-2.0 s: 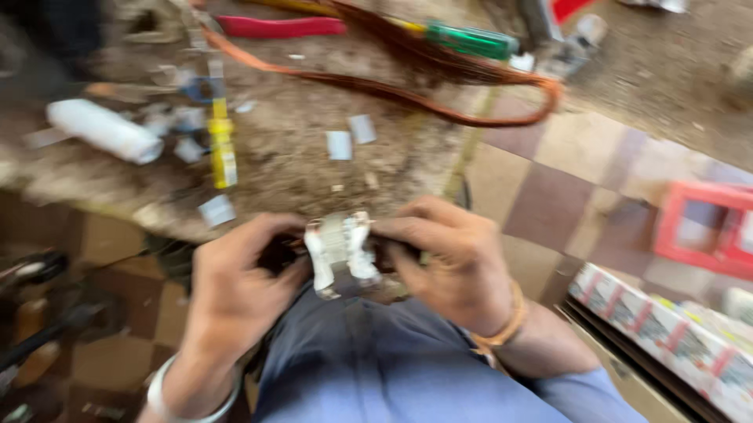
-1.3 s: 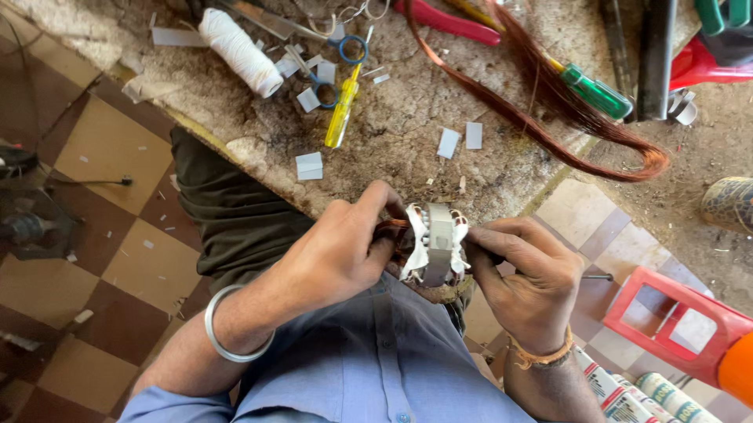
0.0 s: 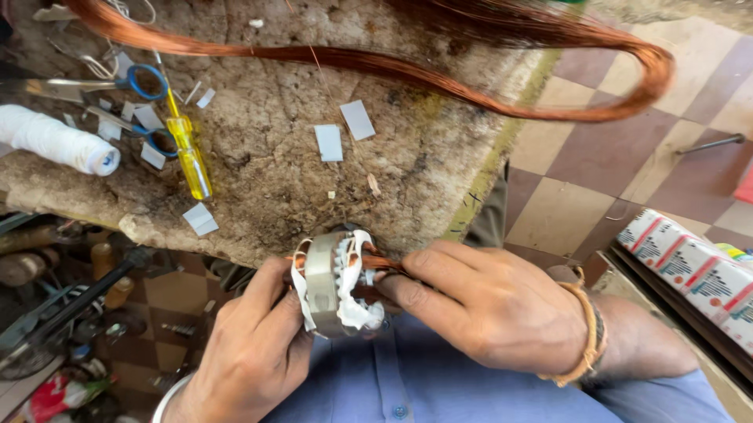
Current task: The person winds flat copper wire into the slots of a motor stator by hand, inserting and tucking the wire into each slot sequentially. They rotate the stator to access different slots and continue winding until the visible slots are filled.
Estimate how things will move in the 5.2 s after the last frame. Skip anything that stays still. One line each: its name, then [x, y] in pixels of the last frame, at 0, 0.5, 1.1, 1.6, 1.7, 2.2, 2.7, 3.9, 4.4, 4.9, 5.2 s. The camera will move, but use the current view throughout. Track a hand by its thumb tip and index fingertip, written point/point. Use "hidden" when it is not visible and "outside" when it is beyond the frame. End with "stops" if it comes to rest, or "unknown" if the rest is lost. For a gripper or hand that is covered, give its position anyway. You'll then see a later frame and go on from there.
motor stator with copper windings: [335, 283] [336, 284] [336, 282] [335, 285] [336, 283] [333, 282] [326, 266] [331, 279] stops
left hand: [302, 314]/[315, 282] [302, 307]/[318, 283] [302, 308]/[323, 289] [295, 326]/[309, 297] [303, 326]/[316, 295] [343, 345]/[334, 297] [338, 306]/[325, 278] [300, 296]/[307, 284] [297, 289]/[310, 273] [289, 290]/[301, 278] [301, 301]/[307, 285]
right hand: [428, 312]/[394, 278] [426, 308]/[394, 276] [411, 301]/[394, 278] [403, 312]/[390, 285] [406, 315]/[393, 284] [376, 335]/[368, 302] [385, 302]/[381, 290] [398, 316]/[391, 297] [397, 314]/[384, 298] [401, 304]/[388, 293] [410, 307]/[389, 286]

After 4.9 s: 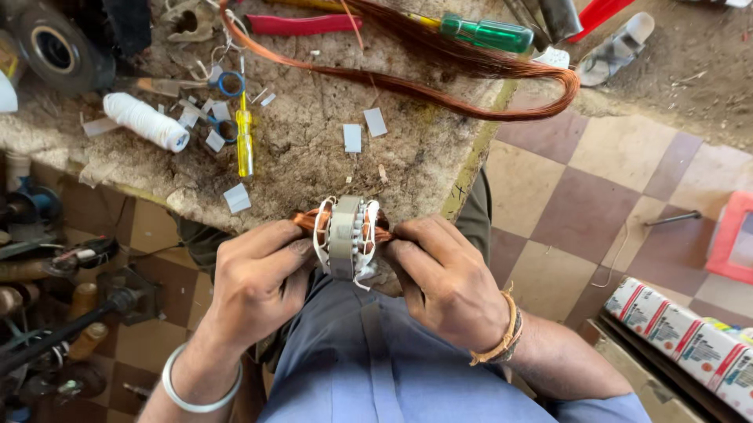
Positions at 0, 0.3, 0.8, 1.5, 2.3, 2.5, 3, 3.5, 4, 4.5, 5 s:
left hand: [303, 257]/[317, 240] [313, 265]/[321, 245] [312, 264]/[326, 245] [316, 262]/[333, 238] [312, 263]/[325, 243] [312, 259]/[318, 243] [320, 254]/[324, 231] [309, 260]/[326, 239] [314, 260]/[327, 238] [313, 256]/[324, 236] [311, 262]/[327, 234]
right hand: [398, 267]/[389, 247] [406, 271]/[390, 241] [392, 265]/[383, 239] [388, 260]/[385, 238] [388, 265]/[386, 238] [380, 260]/[386, 238] [406, 275]/[391, 246] [420, 269]/[398, 245] [400, 276]/[389, 246] [396, 273]/[384, 240] [402, 275]/[386, 242]

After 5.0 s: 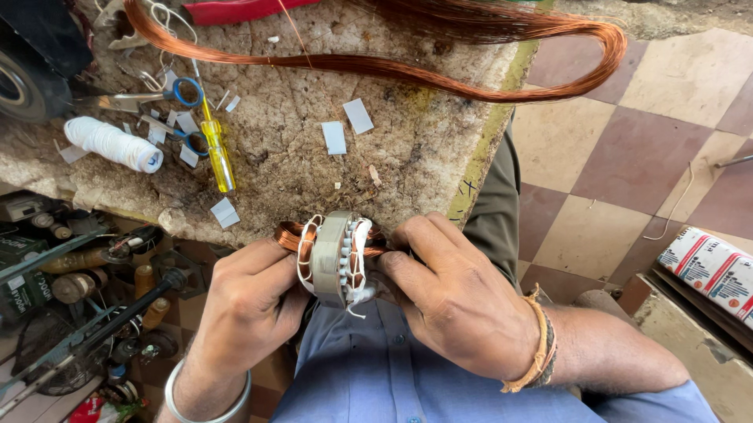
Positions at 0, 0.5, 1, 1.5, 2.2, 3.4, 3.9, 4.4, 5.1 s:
left hand: [308, 279]/[320, 250] [314, 275]/[322, 252] [312, 271]/[325, 248] [318, 271]/[326, 252] [322, 270]/[322, 252] [306, 272]/[315, 249] [310, 279]/[314, 262] [309, 276]/[307, 265] [312, 280]/[315, 263]
right hand: [406, 292]/[382, 262] [398, 291]/[385, 258] [400, 288]/[384, 258] [392, 290]/[382, 262] [397, 285]/[381, 254] [389, 285]/[381, 257] [388, 286]/[378, 260] [376, 278]/[379, 255] [384, 281]/[379, 255]

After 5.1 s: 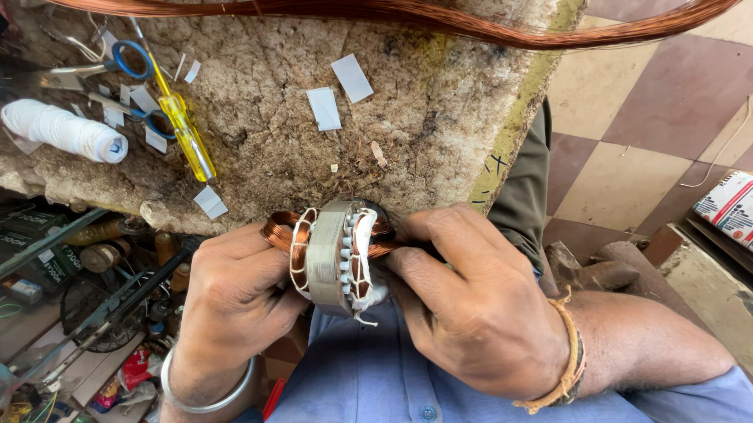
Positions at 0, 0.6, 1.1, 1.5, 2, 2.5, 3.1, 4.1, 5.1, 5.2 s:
left hand: [316, 274]/[316, 258] [313, 274]/[310, 249] [315, 277]/[320, 255] [312, 277]/[307, 264] [309, 277]/[310, 260] [309, 273]/[316, 244] [306, 274]/[316, 246] [300, 278]/[306, 251] [294, 275]/[304, 259] [287, 278]/[303, 268]
right hand: [398, 278]/[390, 252] [412, 288]/[390, 259] [412, 290]/[392, 262] [399, 277]/[398, 243] [391, 286]/[379, 253] [398, 280]/[392, 254] [396, 277]/[392, 252] [384, 275]/[386, 253] [418, 272]/[410, 242] [425, 284]/[417, 241]

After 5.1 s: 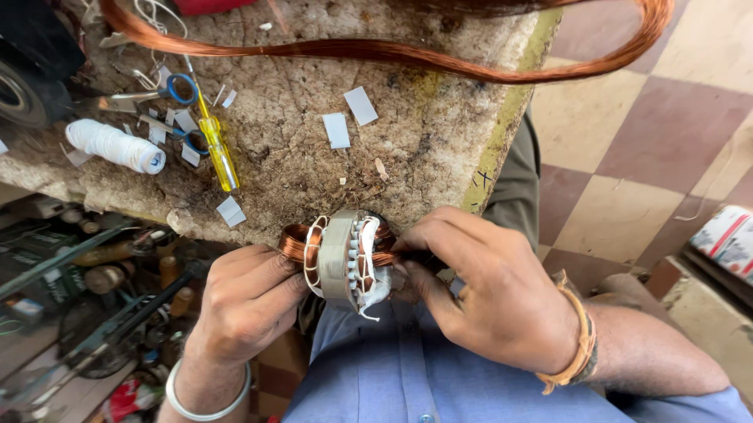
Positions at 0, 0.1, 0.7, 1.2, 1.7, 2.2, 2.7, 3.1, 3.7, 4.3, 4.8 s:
motor stator with copper windings: [341, 260] [342, 259] [343, 261] [320, 265] [333, 262] [342, 255] [349, 251] [348, 251] [335, 268] stops
white insulation paper piece: [360, 106] [360, 106] [360, 106] [360, 106] [360, 106] [360, 106] [360, 106] [360, 106] [360, 106] [378, 79] [414, 321]
left hand: [302, 280]/[312, 263] [296, 282]/[310, 272] [302, 290]/[306, 279] [286, 272]/[268, 262] [304, 243]/[294, 260] [322, 242]/[305, 251] [321, 235]/[307, 244] [320, 249]/[313, 245] [309, 258]/[305, 270] [290, 331]/[291, 319] [357, 396]/[343, 384]
right hand: [414, 274]/[407, 245] [421, 284]/[413, 242] [426, 266]/[392, 262] [421, 247]/[389, 240] [412, 252]/[385, 245] [419, 245]/[388, 243] [423, 235]/[398, 237] [429, 235]/[400, 238] [434, 156]/[408, 143] [369, 112]/[367, 88] [420, 360]/[406, 352]

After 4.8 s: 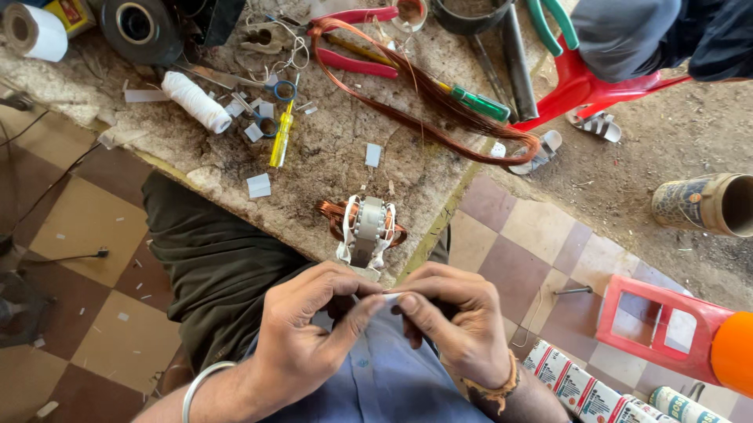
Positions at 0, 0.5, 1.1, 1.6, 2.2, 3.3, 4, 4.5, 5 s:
white insulation paper piece: [389, 298] [361, 151] stops
white insulation paper piece: [259, 189] [258, 179] [256, 166] [335, 257] [361, 285] [386, 297] [447, 279] [436, 263] hidden
left hand: [377, 304]/[372, 291] [305, 139]/[305, 128] [247, 180]/[241, 170] [310, 294]/[308, 283] [361, 313]/[365, 293] [371, 309]/[379, 304] unknown
right hand: [410, 301]/[396, 301] [450, 262]/[448, 246] [395, 299]/[394, 284] [355, 308]/[328, 286] [372, 307]/[371, 286] [392, 321]/[397, 306] [453, 291]/[461, 283] [450, 267]/[459, 256] [402, 258]/[406, 237]

